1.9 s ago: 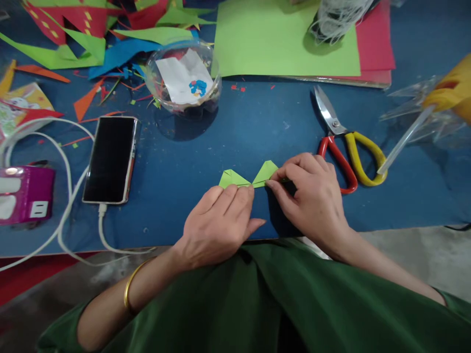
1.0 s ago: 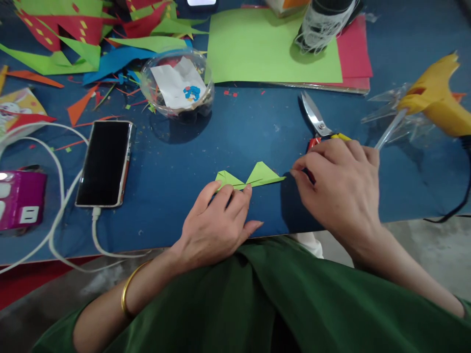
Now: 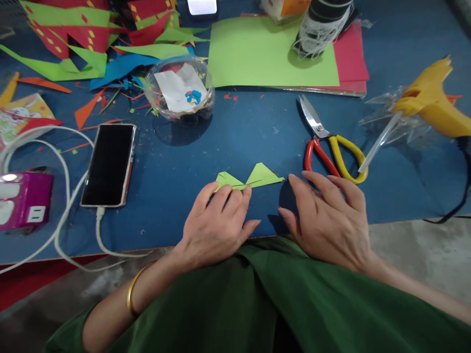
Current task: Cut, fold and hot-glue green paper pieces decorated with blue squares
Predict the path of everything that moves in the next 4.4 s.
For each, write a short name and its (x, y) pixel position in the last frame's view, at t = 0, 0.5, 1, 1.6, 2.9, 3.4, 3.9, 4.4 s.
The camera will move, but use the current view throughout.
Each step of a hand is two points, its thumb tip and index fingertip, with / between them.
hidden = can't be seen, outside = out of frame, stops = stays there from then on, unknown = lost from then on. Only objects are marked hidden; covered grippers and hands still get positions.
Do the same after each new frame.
folded green paper piece: (247, 181) (245, 182) (244, 182) (245, 184) (245, 183) (245, 183) (253, 168) (269, 107)
left hand: (258, 218)/(252, 189) (224, 194)/(224, 188) (218, 188)/(217, 196) (207, 192)/(207, 198) (219, 219)/(215, 199) (217, 179)/(233, 173) (255, 178)/(244, 184) (292, 87)/(268, 111)
right hand: (279, 209)/(282, 176) (249, 217)/(243, 188) (242, 223)/(236, 192) (241, 222)/(232, 193) (260, 213)/(259, 187) (259, 215)/(258, 189) (285, 209)/(279, 184) (275, 104)/(274, 122)

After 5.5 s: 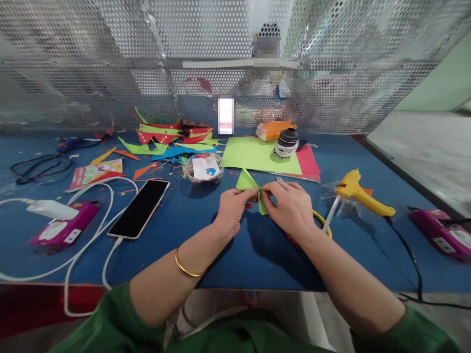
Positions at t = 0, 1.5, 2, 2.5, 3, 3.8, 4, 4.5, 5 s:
folded green paper piece: (255, 191) (252, 193) (253, 194) (256, 194) (263, 198) (263, 196) (257, 192) (245, 180) (246, 180)
yellow hot glue gun: (358, 192) (353, 189) (407, 173) (285, 180) (286, 185) (287, 185) (293, 183) (285, 195) (280, 198)
left hand: (260, 189)/(257, 193) (255, 191)/(254, 195) (254, 191)/(255, 194) (258, 192)/(256, 200) (263, 196)/(262, 203) (269, 197)/(266, 198) (263, 192)/(262, 192) (252, 183)/(249, 180) (252, 184)/(249, 179)
right hand: (264, 190)/(262, 195) (364, 200)/(357, 200) (360, 180)/(371, 183) (258, 191)/(272, 190) (265, 195)/(272, 192) (266, 191)/(273, 191) (272, 186)/(275, 187) (267, 200)/(270, 205) (263, 204)/(272, 208)

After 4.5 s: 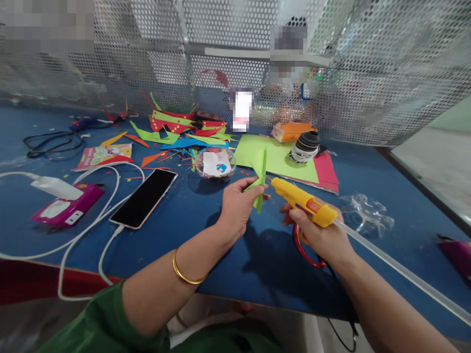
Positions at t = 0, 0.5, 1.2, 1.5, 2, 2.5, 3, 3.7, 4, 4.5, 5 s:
right hand: (285, 207)/(286, 212) (279, 211)/(286, 216) (277, 213)/(289, 217) (277, 212)/(290, 217) (276, 212)/(290, 218) (276, 213)/(291, 220) (276, 212)/(292, 218) (276, 213)/(293, 220) (277, 212)/(292, 218) (282, 209)/(297, 217) (277, 213)/(292, 219)

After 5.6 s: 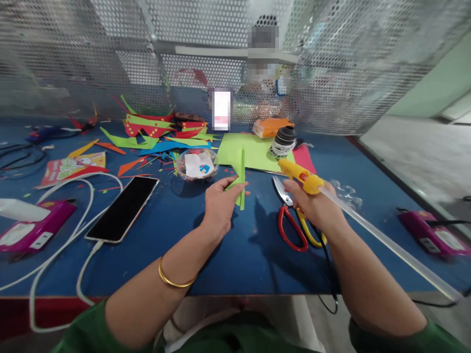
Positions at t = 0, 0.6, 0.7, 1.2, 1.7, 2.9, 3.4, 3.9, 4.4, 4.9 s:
folded green paper piece: (240, 179) (245, 183) (247, 183) (259, 191) (265, 194) (266, 194) (265, 192) (265, 191) (266, 195) (264, 198)
yellow hot glue gun: (302, 177) (349, 188) (355, 196) stops
left hand: (250, 182)/(244, 179) (256, 186)/(251, 183) (256, 187)/(253, 185) (264, 192)/(268, 193) (272, 196)/(270, 201) (268, 201)/(267, 207) (267, 199)/(266, 205) (267, 197)/(265, 204) (270, 201)/(267, 207) (271, 199)/(266, 209)
right hand: (283, 181)/(293, 191) (341, 196)/(361, 200) (341, 192)/(353, 191) (268, 181)/(263, 176) (267, 184)/(270, 181) (261, 191)/(270, 186) (261, 192)/(270, 186) (260, 194)/(269, 188) (266, 189)/(274, 183) (267, 188)/(276, 184)

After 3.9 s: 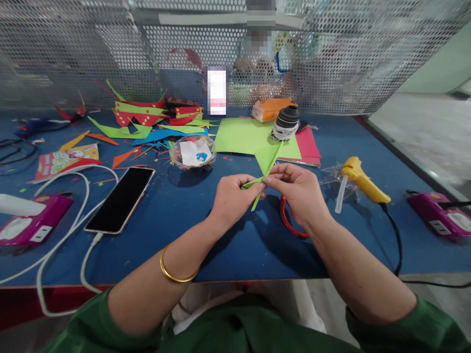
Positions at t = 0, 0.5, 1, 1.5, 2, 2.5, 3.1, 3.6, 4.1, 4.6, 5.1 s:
folded green paper piece: (264, 176) (265, 180) (263, 184) (263, 186) (268, 186) (268, 177) (270, 172) (277, 168) (261, 185) (236, 208) (228, 209)
left hand: (266, 183)/(265, 191) (270, 187)/(266, 194) (271, 185)/(266, 196) (277, 187)/(269, 196) (276, 192)/(269, 197) (268, 186)/(264, 193) (269, 187)/(266, 191) (272, 189)/(265, 194) (254, 170)/(251, 179) (240, 194)/(236, 201) (235, 194)/(231, 202)
right hand: (259, 180)/(269, 174) (265, 174)/(274, 168) (266, 173)/(276, 169) (279, 159)/(281, 162) (267, 171)/(273, 168) (260, 177)/(270, 173) (262, 173)/(273, 172) (270, 169)/(279, 170) (257, 187)/(265, 180) (234, 214)/(239, 206) (228, 216)/(232, 209)

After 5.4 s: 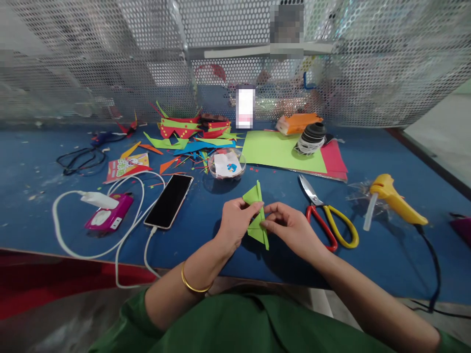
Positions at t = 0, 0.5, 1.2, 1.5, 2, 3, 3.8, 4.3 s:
left hand: (267, 202)/(261, 209) (265, 196)/(261, 206) (253, 205)/(256, 194) (260, 248)/(263, 240) (261, 248)/(261, 242) (259, 243)/(261, 243) (259, 238)/(258, 241) (259, 237)/(258, 242)
right hand: (261, 221)/(263, 215) (265, 222)/(265, 216) (277, 234)/(270, 225) (280, 249)/(272, 242) (275, 255)/(269, 250) (272, 248)/(266, 244) (270, 239)/(270, 244) (268, 237)/(272, 243)

